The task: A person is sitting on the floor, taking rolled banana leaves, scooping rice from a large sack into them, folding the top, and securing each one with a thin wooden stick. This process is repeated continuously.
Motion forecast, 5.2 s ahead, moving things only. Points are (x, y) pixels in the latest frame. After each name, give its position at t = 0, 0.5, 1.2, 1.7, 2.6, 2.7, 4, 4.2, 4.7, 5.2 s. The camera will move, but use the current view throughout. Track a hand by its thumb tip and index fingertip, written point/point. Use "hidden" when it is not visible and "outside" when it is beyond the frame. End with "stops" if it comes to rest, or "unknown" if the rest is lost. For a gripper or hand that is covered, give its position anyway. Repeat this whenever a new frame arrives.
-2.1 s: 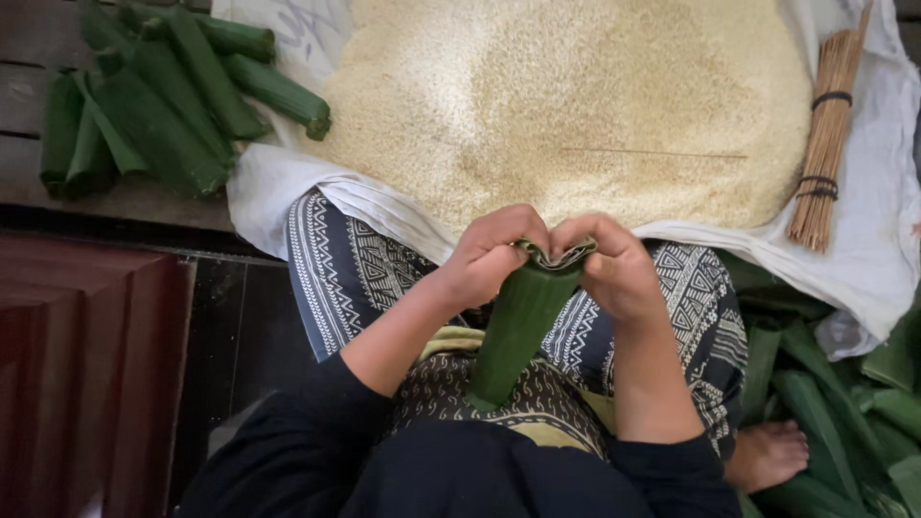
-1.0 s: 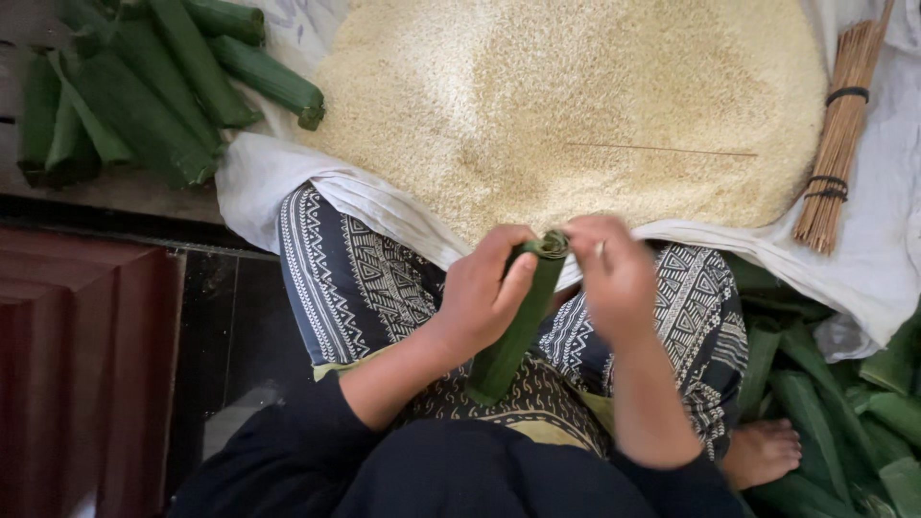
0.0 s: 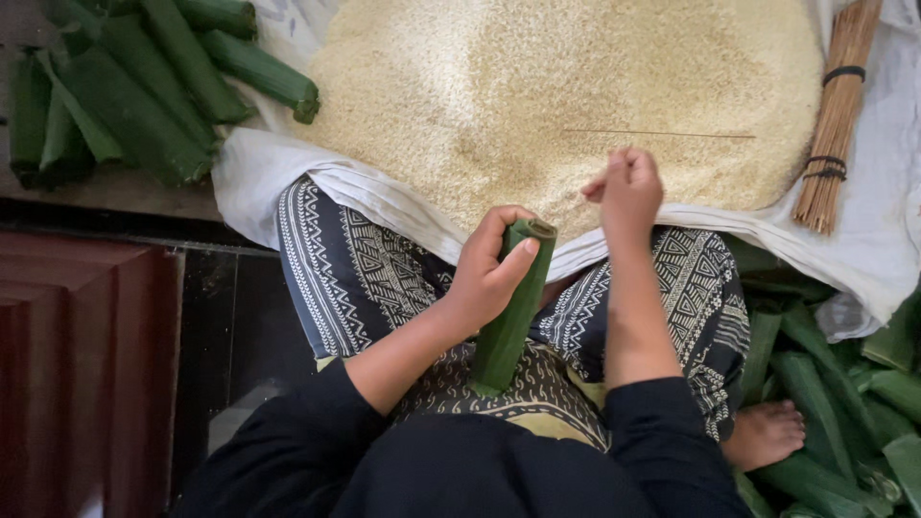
rolled banana leaf: (511, 309) (529, 328) (538, 365) (537, 357) (530, 340) (522, 329) (163, 23) stops
short thin wooden stick: (597, 180) (576, 259) (599, 310) (599, 272) (591, 252) hidden hidden hidden hidden hidden
left hand: (534, 246)/(536, 231) (554, 263)/(550, 243) (578, 320)/(576, 303) (585, 294)/(583, 282) (571, 263)/(577, 252) (520, 218)/(549, 221) (415, 31)/outside (250, 68)/(168, 12) (290, 90)/(268, 91) (761, 373)/(778, 359)
right hand: (622, 167)/(616, 168) (597, 279)/(583, 265) (622, 335)/(593, 304) (622, 301)/(617, 265) (594, 269)/(585, 254) (581, 264)/(574, 252) (377, 100)/(390, 64) (275, 192)/(271, 175) (689, 232)/(703, 207) (847, 445)/(875, 443)

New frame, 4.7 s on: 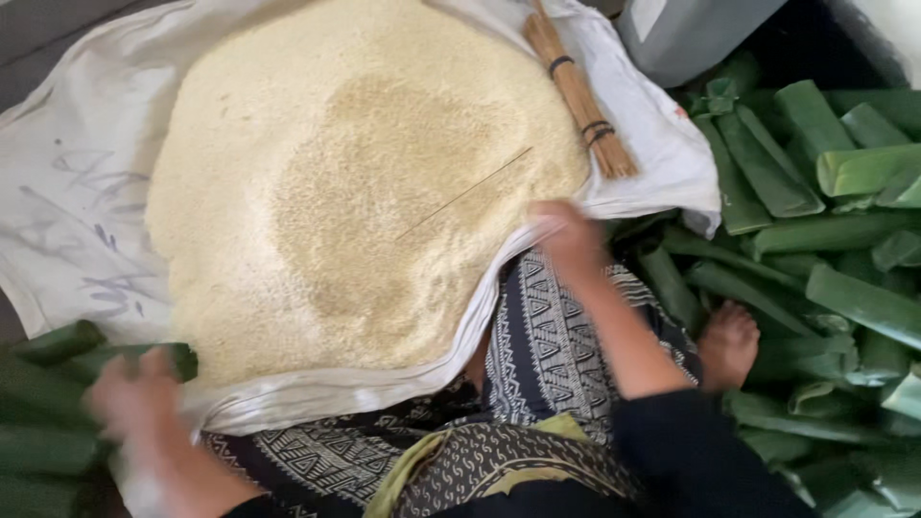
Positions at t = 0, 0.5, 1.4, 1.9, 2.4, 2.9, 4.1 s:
rolled banana leaf: (751, 296) (751, 296) (694, 251) (368, 267) (372, 258) (379, 259) (432, 391)
left hand: (155, 356)/(139, 367) (681, 301)/(685, 280) (666, 304)/(647, 227) (403, 305)/(351, 279) (401, 293)/(359, 268) (406, 293)/(366, 269) (460, 381)/(477, 389)
right hand: (542, 239)/(536, 216) (792, 306)/(806, 291) (757, 257)/(749, 240) (462, 123)/(454, 126) (391, 138)/(363, 143) (358, 106)/(340, 141) (411, 322)/(406, 286)

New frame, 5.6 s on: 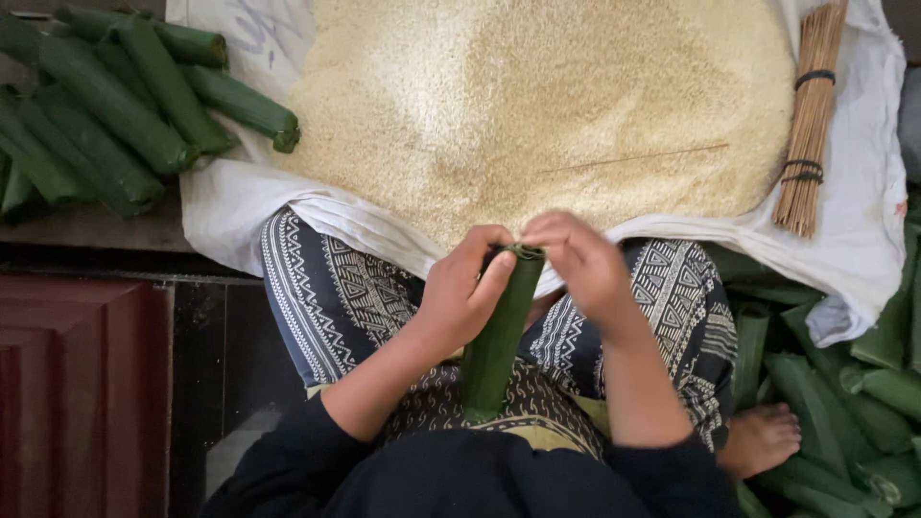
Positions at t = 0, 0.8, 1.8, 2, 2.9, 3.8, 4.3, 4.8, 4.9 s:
rolled banana leaf: (498, 334) (492, 333) (494, 372) (498, 378) (512, 373) (500, 354) (500, 343) (450, 190) (322, 144)
short thin wooden stick: hidden hidden (556, 300) (565, 297) (586, 315) (531, 268) hidden hidden hidden
left hand: (510, 263)/(514, 249) (515, 266)/(516, 256) (531, 297)/(525, 281) (538, 304)/(534, 285) (572, 331)/(570, 326) (485, 259)/(515, 268) (536, 243)/(555, 235) (489, 221)/(456, 192) (393, 183)/(349, 161)
right hand: (538, 256)/(520, 254) (571, 252)/(571, 250) (579, 314)/(572, 294) (595, 316)/(570, 282) (603, 323)/(588, 324) (583, 292)/(562, 279) (544, 286)/(557, 264) (476, 214)/(479, 165) (392, 198)/(399, 162)

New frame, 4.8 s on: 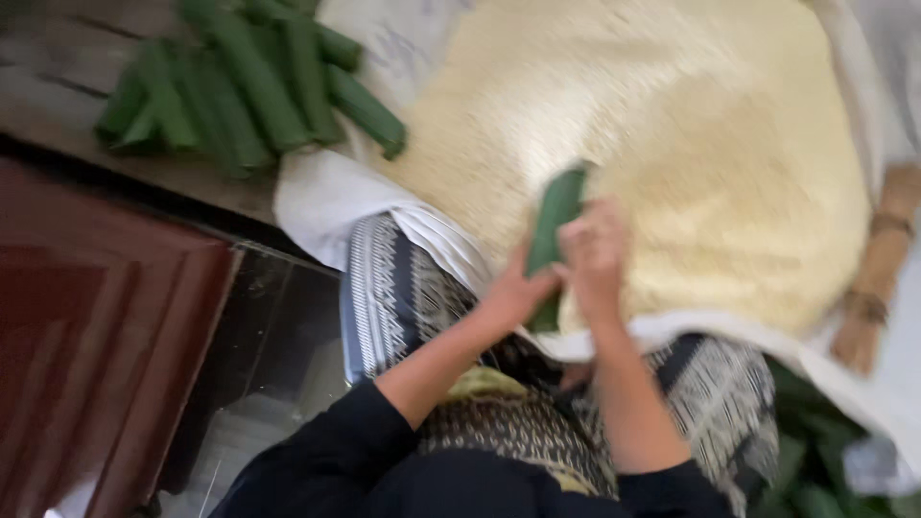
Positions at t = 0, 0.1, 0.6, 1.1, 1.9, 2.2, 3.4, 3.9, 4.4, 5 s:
rolled banana leaf: (554, 237) (466, 170) (208, 79) hidden hidden hidden (225, 98) stops
rolled banana leaf: hidden hidden hidden hidden outside (892, 474) (577, 229) (585, 234) (591, 244) (576, 185)
left hand: (572, 273)/(538, 238) (494, 216)/(451, 184) (271, 95)/(231, 60) (429, 135)/(408, 110) (804, 489)/(822, 489) (832, 483)/outside (572, 271)/(558, 229) (580, 267)/(566, 226) (583, 279)/(574, 232) (604, 237)/(589, 214)
right hand: (549, 262)/(569, 220) (484, 228)/(496, 197) (322, 225)/(318, 213) (612, 306)/(600, 292) (899, 494)/outside outside/(890, 513) (662, 157)/(650, 163) (781, 115)/(721, 100) (780, 127)/(713, 150) (564, 298)/(605, 243)

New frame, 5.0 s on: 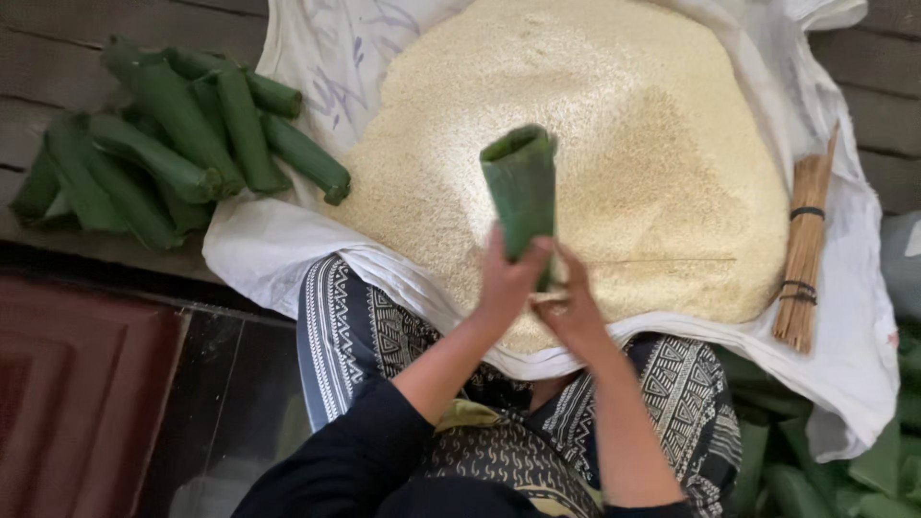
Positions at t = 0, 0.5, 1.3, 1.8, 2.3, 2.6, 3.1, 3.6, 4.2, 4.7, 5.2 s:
rolled banana leaf: (522, 201) (556, 283) (529, 432) (527, 419) (527, 421) (517, 414) (512, 414) (511, 416) (526, 442) (530, 453) (541, 446)
short thin wooden stick: hidden hidden hidden hidden hidden hidden hidden (572, 347) (594, 383) (603, 404) (602, 437)
left hand: (553, 248)/(537, 228) (588, 315)/(575, 282) (547, 364)/(570, 380) (544, 334)/(558, 334) (552, 355)/(560, 349) (549, 361)/(548, 349) (543, 352)/(542, 342) (541, 351)/(538, 341) (570, 401)/(568, 381) (581, 418)/(584, 399) (596, 460)/(595, 442)
right hand: (525, 311)/(557, 253) (601, 317)/(559, 297) (596, 389)/(574, 370) (593, 347)/(579, 355) (574, 372)/(564, 359) (593, 312)/(589, 315) (584, 331)/(593, 318) (585, 360)/(596, 355) (620, 420)/(609, 383) (626, 443)/(600, 392) (638, 467)/(607, 444)

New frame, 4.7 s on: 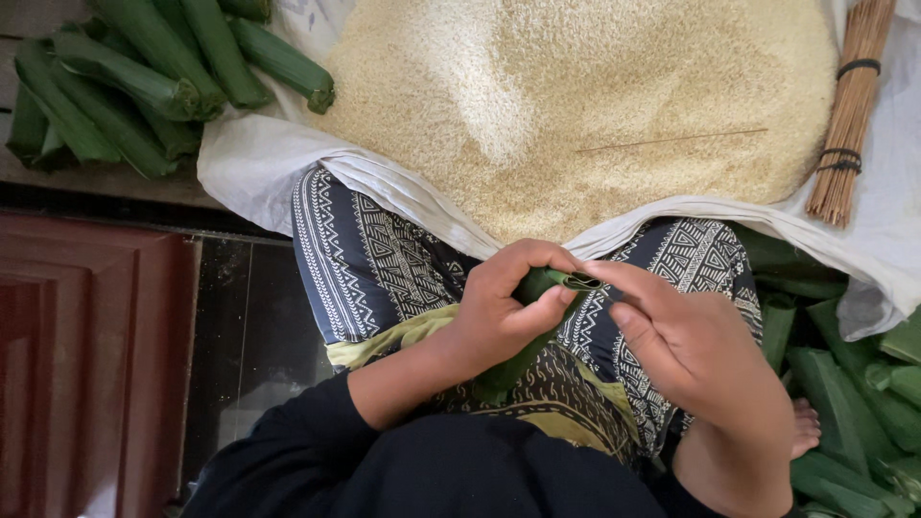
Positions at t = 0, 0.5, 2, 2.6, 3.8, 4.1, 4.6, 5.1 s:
rolled banana leaf: (524, 338) (535, 331) (531, 306) (564, 294) (102, 60) hidden hidden hidden
rolled banana leaf: hidden hidden hidden hidden hidden hidden (782, 369) (766, 345)
short thin wooden stick: (604, 292) (604, 326) (568, 236) (609, 192) hidden hidden hidden hidden
left hand: (572, 297)/(575, 278) (586, 336)/(587, 320) (538, 239)/(561, 243) (586, 211)/(598, 209) (185, 56)/(111, 27) (306, 80)/(251, 55) (733, 291)/(768, 271) (817, 298)/(791, 354)
right hand: (624, 323)/(597, 275) (637, 346)/(606, 328) (595, 265)/(592, 249) (637, 259)/(641, 256) (538, 162)/(536, 147) (745, 260)/(743, 248) (791, 383)/(820, 379) (769, 387)/(811, 367)

